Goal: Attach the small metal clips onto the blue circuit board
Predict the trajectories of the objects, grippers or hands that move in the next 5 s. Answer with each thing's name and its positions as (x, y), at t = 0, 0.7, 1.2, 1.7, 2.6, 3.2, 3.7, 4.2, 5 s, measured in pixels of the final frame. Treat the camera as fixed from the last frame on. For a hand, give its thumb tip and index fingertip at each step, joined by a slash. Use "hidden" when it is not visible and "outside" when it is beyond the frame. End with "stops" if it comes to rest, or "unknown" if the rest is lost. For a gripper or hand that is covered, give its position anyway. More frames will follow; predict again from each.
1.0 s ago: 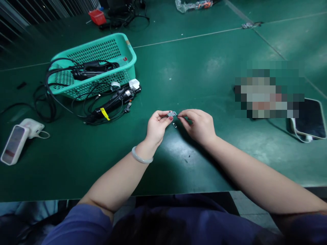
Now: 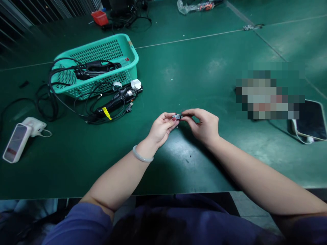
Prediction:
small blue circuit board: (177, 117) (171, 112) (177, 116) (177, 117) (155, 121) (124, 139) (136, 129) (170, 115) (171, 116)
small silver metal clip: (176, 125) (176, 125) (183, 115) (180, 117) hidden hidden hidden (181, 126) (181, 126)
left hand: (176, 118)/(173, 116) (171, 116)/(167, 112) (178, 119)/(173, 115) (180, 121)/(175, 117) (152, 121)/(152, 117) (122, 138)/(124, 135) (138, 129)/(140, 126) (171, 113)/(172, 108) (172, 114)/(173, 110)
right hand: (182, 116)/(180, 115) (179, 124)/(178, 125) (188, 111)/(185, 115) (183, 114)/(181, 118) (180, 116)/(177, 119) (180, 117)/(176, 118) (180, 118)/(176, 119) (175, 130)/(173, 121) (183, 126)/(181, 125)

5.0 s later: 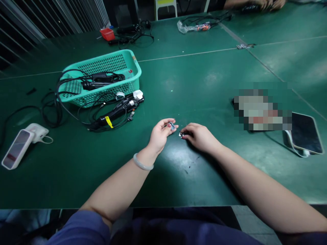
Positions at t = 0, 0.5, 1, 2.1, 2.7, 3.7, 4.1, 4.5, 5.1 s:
small blue circuit board: (172, 126) (176, 128) (180, 131) (181, 130) (181, 129) (181, 130) (181, 130) (178, 127) (172, 124)
left hand: (173, 124)/(174, 121) (178, 128)/(178, 122) (183, 132)/(182, 127) (186, 135)/(185, 126) (184, 132)/(186, 124) (185, 137)/(186, 124) (185, 136)/(185, 124) (182, 132)/(180, 122) (173, 124)/(171, 122)
right hand: (183, 136)/(181, 135) (183, 132)/(184, 130) (184, 130)/(183, 130) (185, 129)/(188, 134) (184, 129)/(185, 133) (185, 129)/(186, 133) (183, 130)/(185, 133) (183, 126)/(184, 130) (185, 132)/(183, 135)

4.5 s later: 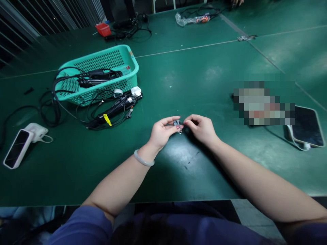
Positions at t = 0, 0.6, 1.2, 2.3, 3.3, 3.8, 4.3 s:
small blue circuit board: (177, 123) (171, 121) (178, 125) (168, 117) (178, 125) (172, 119) (175, 122)
left hand: (181, 128)/(179, 118) (172, 121)/(170, 118) (183, 128)/(176, 122) (167, 118)/(168, 113) (184, 129)/(177, 123) (175, 121)/(170, 117) (178, 125)/(173, 119)
right hand: (182, 122)/(184, 126) (184, 128)/(182, 131) (184, 123)/(184, 126) (181, 128)/(179, 127) (182, 123)/(181, 126) (183, 129)/(183, 128) (184, 129)/(183, 131)

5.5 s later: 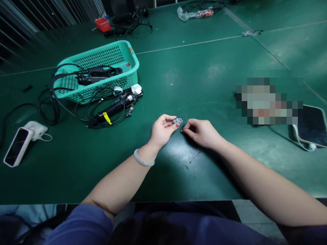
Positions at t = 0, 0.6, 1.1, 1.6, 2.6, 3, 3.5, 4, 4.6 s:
left hand: (181, 125)/(175, 119) (182, 125)/(175, 119) (185, 127)/(176, 121) (185, 128)/(177, 122) (180, 123)/(172, 118) (181, 125)/(174, 119) (181, 126)/(175, 120) (184, 130)/(178, 122) (175, 121)/(172, 116)
right hand: (184, 130)/(185, 132) (184, 126)/(181, 127) (186, 123)/(184, 124) (184, 124)/(182, 125) (185, 128)/(183, 125) (185, 128)/(184, 129) (189, 125)/(187, 127) (185, 122)/(183, 125) (185, 119)/(182, 121)

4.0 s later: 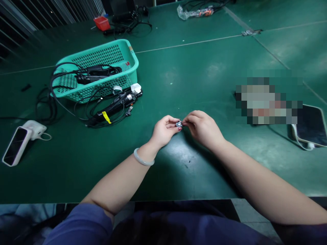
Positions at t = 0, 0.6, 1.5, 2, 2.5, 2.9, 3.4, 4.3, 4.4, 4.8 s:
small blue circuit board: (179, 125) (173, 118) (126, 143) (133, 136) (168, 118) (171, 119) (178, 123) (178, 123) (179, 124) (171, 117)
small silver metal clip: (181, 125) hidden hidden hidden (172, 134) stops
tiny black clip: hidden hidden hidden hidden (177, 128) (178, 129) (182, 122) (182, 124) (182, 124) hidden
left hand: (183, 129)/(177, 122) (175, 121)/(171, 115) (129, 144)/(129, 139) (133, 135)/(137, 131) (169, 117)/(171, 113) (172, 118)/(173, 114) (180, 121)/(178, 118) (183, 127)/(182, 117) (182, 128)/(182, 117) (176, 120)/(173, 112)
right hand: (184, 122)/(182, 124) (185, 118)/(181, 120) (182, 123)/(179, 125) (181, 123)/(179, 126) (181, 127)/(177, 124) (178, 128)/(176, 129) (181, 123)/(182, 121) (180, 125)/(183, 124) (180, 126)/(183, 125) (183, 121)/(180, 120)

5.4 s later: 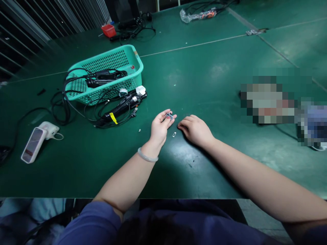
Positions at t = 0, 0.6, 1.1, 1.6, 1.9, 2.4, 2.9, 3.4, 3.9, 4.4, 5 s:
small blue circuit board: (170, 116) (179, 120) (180, 121) (179, 121) (180, 121) (180, 121) (171, 115) (174, 117) (175, 118) stops
small silver metal clip: (174, 134) (174, 134) (174, 134) (174, 134) (174, 134) (174, 134) (174, 137) (182, 126) (185, 125) (185, 133) (185, 133)
left hand: (170, 116)/(170, 111) (183, 121)/(175, 119) (185, 122)/(174, 122) (183, 121)/(173, 122) (183, 122)/(173, 121) (184, 124)/(175, 121) (171, 114)/(167, 114) (174, 115)/(171, 115) (177, 116)/(172, 116) stops
right hand: (179, 126)/(177, 128) (187, 119)/(187, 121) (184, 121)/(185, 123) (184, 122)/(183, 123) (185, 124)/(183, 123) (184, 122)/(184, 123) (175, 135)/(174, 135) (185, 125)/(183, 128) (188, 124)/(186, 123) (188, 121)/(187, 120) (200, 110)/(202, 114)

